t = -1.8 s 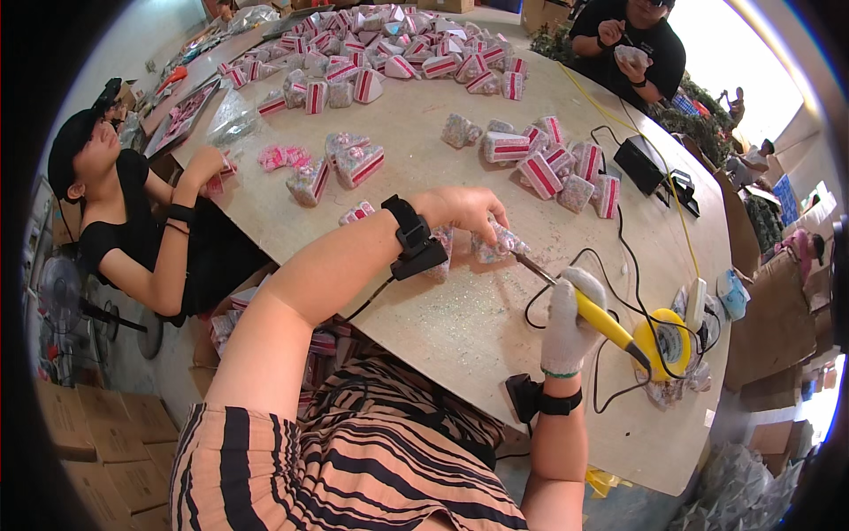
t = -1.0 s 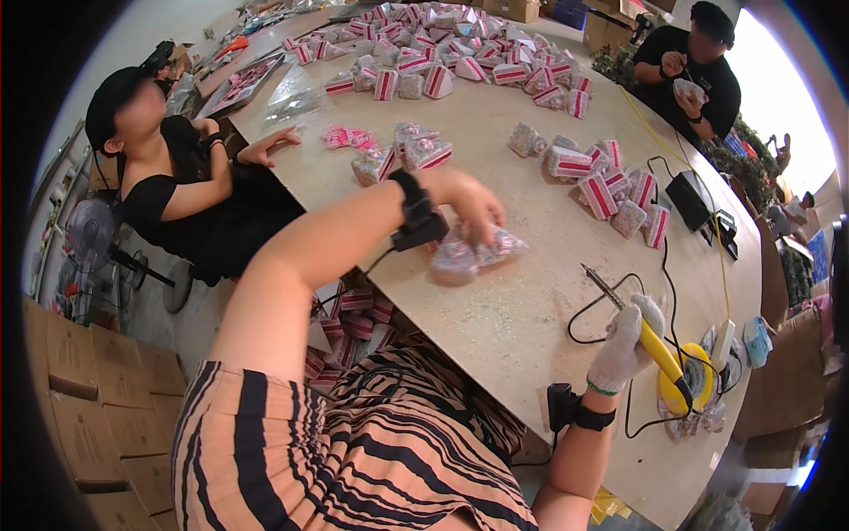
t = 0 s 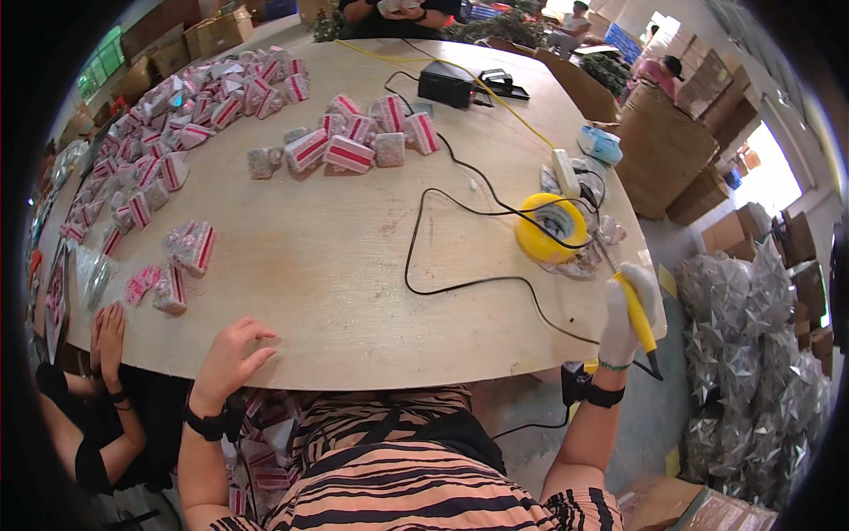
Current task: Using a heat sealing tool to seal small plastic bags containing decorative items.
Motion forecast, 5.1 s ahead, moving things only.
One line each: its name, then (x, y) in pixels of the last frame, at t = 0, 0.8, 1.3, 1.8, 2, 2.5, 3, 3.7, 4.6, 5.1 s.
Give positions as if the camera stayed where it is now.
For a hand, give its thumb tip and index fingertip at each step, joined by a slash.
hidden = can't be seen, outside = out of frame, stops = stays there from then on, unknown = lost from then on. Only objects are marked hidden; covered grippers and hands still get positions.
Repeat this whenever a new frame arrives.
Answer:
yellow soldering iron: (631, 303) (602, 325) (605, 320) (618, 278) (566, 234) (575, 239) (559, 226) (566, 248) (562, 209) (462, 231)
glittery cake slice ornament: (306, 150) (306, 150) (306, 150) (306, 150) (306, 150) (306, 150) (306, 150) hidden (322, 261) (330, 239)
glittery cake slice ornament: (349, 155) (349, 155) (349, 155) (349, 155) (349, 155) (349, 155) (349, 155) (400, 229) (388, 217) (388, 217)
glittery cake slice ornament: (389, 149) (389, 149) (389, 149) (389, 149) (389, 149) (389, 149) (389, 149) (443, 194) (436, 187) (436, 187)
glittery cake slice ornament: (422, 133) (422, 133) (422, 133) (422, 133) (422, 133) (422, 133) (422, 133) (439, 145) (368, 163) (368, 163)
left hand: (271, 355)/(269, 339) (285, 351)/(283, 338) (282, 345)/(282, 332) (266, 260)/(263, 227) (274, 198)/(259, 164) (303, 154)/(294, 150) (396, 100)/(385, 80) (438, 166)/(448, 139) (310, 256)/(310, 252) (311, 257)/(307, 242)
right hand: (613, 285)/(626, 272) (593, 304)/(607, 297) (600, 305)/(609, 301) (599, 253)/(610, 239) (546, 203)/(559, 190) (563, 215)/(578, 212) (554, 212)/(573, 203) (557, 224)/(561, 224) (543, 184)/(550, 167) (430, 216)/(430, 205)

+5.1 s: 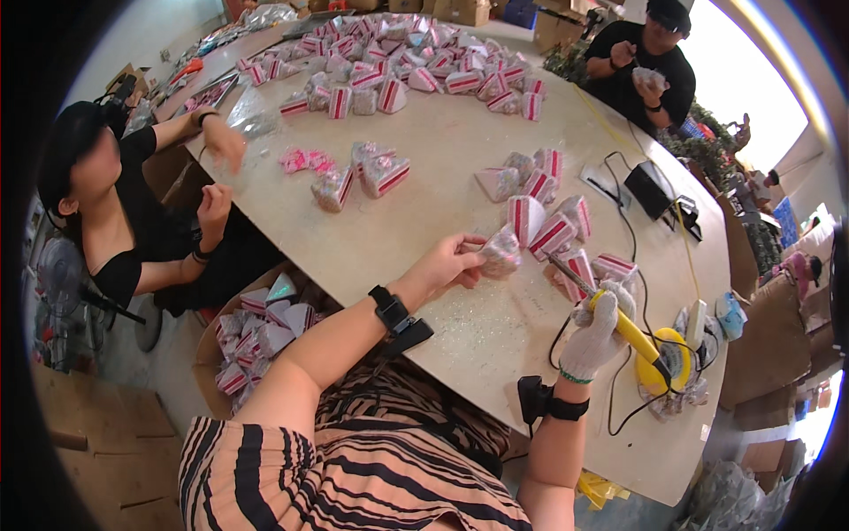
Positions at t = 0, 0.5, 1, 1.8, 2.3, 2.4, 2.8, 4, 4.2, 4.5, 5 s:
yellow soldering iron: (621, 323) (606, 332) (608, 334) (575, 336) stops
glittery cake slice ornament: (499, 252) (501, 253) (501, 248) (486, 268) (488, 271) stops
left hand: (486, 257)/(484, 242) (505, 276)/(490, 225) (508, 275)/(489, 232) (474, 285)/(489, 248) (475, 285)/(490, 250) stops
right hand: (607, 295)/(610, 287) (589, 302)/(593, 294) (593, 302)/(597, 293) (543, 309)/(553, 299) stops

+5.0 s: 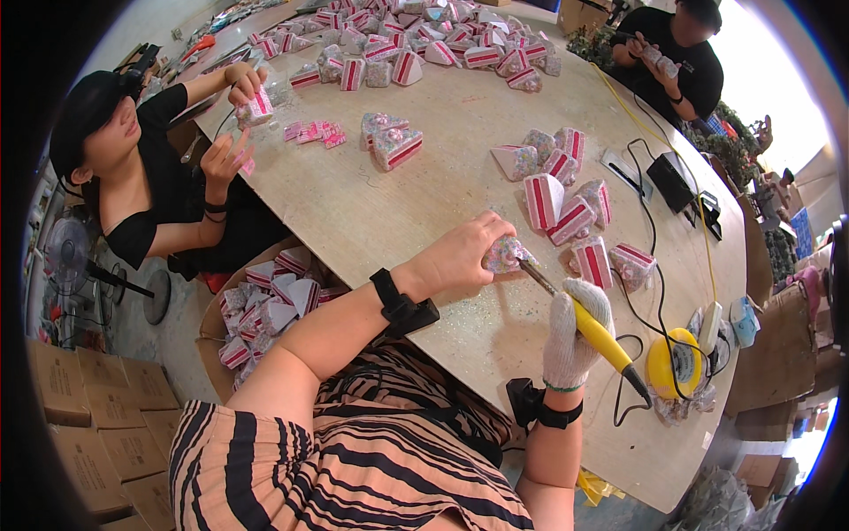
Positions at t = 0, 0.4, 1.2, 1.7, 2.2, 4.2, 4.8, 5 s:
yellow soldering iron: (593, 332) (617, 337) (573, 335) (576, 333) (575, 332) (605, 337) stops
glittery cake slice ornament: (507, 255) (509, 256) (470, 246) (476, 250) (478, 253) hidden hidden hidden
glittery cake slice ornament: (590, 264) (590, 264) (590, 264) (590, 264) (590, 264) (505, 248) stops
left hand: (493, 265)/(511, 234) (494, 265)/(512, 234) (451, 260)/(478, 226) (460, 263)/(485, 230) (466, 268)/(487, 233) (488, 262)/(504, 242) stops
right hand: (559, 299)/(570, 289) (596, 302)/(602, 294) (536, 309)/(550, 293) (535, 304)/(550, 292) (535, 304)/(550, 291) (572, 306)/(582, 296) stops

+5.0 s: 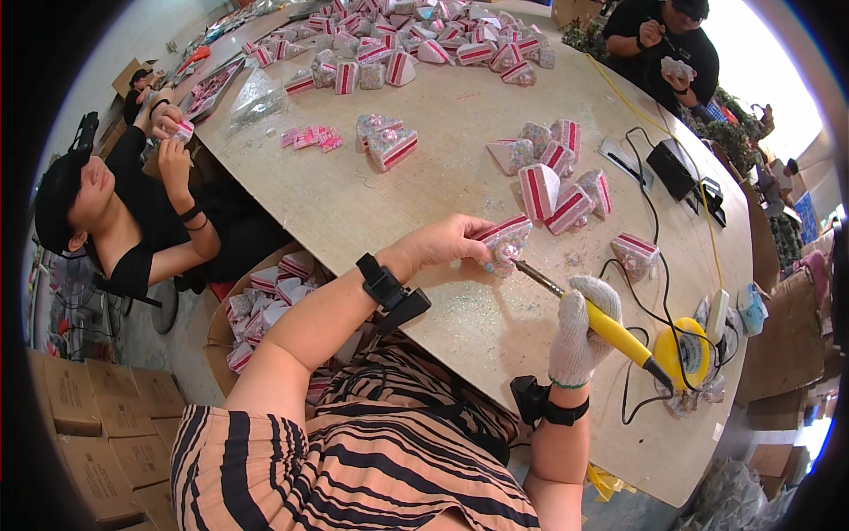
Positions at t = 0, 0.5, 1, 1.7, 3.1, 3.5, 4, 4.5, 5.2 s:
yellow soldering iron: (604, 327) (605, 324) (620, 332) (640, 342) (612, 326) (612, 325) (607, 324) (604, 324) (638, 336)
glittery cake slice ornament: (537, 191) (537, 191) (537, 191) (537, 191) (511, 236) (512, 239) (510, 241) (511, 242) hidden
left hand: (488, 260)/(506, 238) (487, 261)/(506, 237) (490, 262)/(508, 238) (401, 228)/(409, 187) (520, 235)/(515, 232) (525, 239)/(520, 237) (517, 248)/(515, 240) (518, 251)/(517, 243) (325, 254)/(318, 224)

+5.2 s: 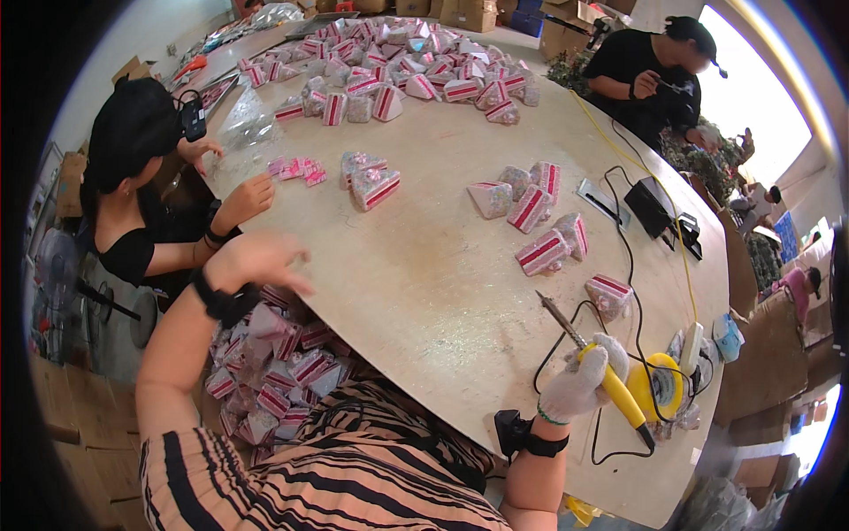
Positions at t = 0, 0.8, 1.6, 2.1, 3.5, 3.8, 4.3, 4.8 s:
yellow soldering iron: (608, 377) (603, 379) (578, 359) (575, 358) (600, 366) (618, 376) (625, 369) (604, 360)
glittery cake slice ornament: (491, 199) (478, 217) (483, 286) (482, 285) (457, 292) hidden hidden hidden
glittery cake slice ornament: (543, 252) (543, 252) (543, 252) (543, 252) (543, 252) (543, 252) (551, 250) (520, 277)
left hand: (306, 292)/(299, 261) (483, 225)/(484, 213) (469, 285)/(483, 266) (470, 286)/(484, 267) (445, 289)/(459, 274) (332, 277)/(336, 262) (544, 262)/(539, 237) (521, 290)/(515, 274)
right hand: (601, 350)/(605, 340) (595, 345)/(604, 340) (546, 330)/(557, 321) (544, 330)/(554, 322) (585, 336)/(584, 328) (620, 349)/(617, 338) (624, 337)/(625, 332) (585, 326)/(592, 321)

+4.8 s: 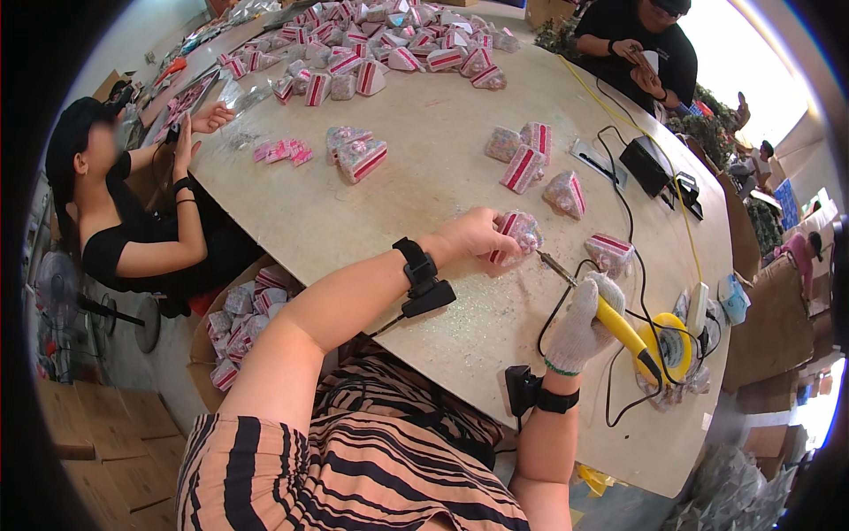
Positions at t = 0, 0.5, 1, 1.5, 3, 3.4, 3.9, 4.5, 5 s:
yellow soldering iron: (610, 319) (607, 318) (606, 315) (599, 318) (660, 359) (670, 375) (668, 363) (658, 329) (624, 310)
glittery cake slice ornament: (517, 236) (517, 238) (516, 238) (518, 239) (371, 256) hidden hidden hidden hidden
glittery cake slice ornament: (609, 254) (609, 254) (609, 254) (609, 254) (609, 254) (609, 254) (612, 253) (486, 220) (384, 241)
left hand: (519, 251)/(513, 235) (523, 257)/(512, 232) (522, 256)/(509, 231) (522, 259)/(512, 231) (350, 276)/(376, 251) (422, 252)/(430, 221) (604, 261)/(619, 235) (478, 212)/(476, 213) (368, 232)/(376, 228)
right hand: (588, 284)/(595, 279) (583, 284)/(590, 280) (580, 284)/(591, 281) (572, 284)/(580, 278) (669, 323)/(666, 318) (687, 350)/(689, 346) (684, 337)/(692, 339) (646, 295)/(661, 295) (610, 279)/(627, 280)

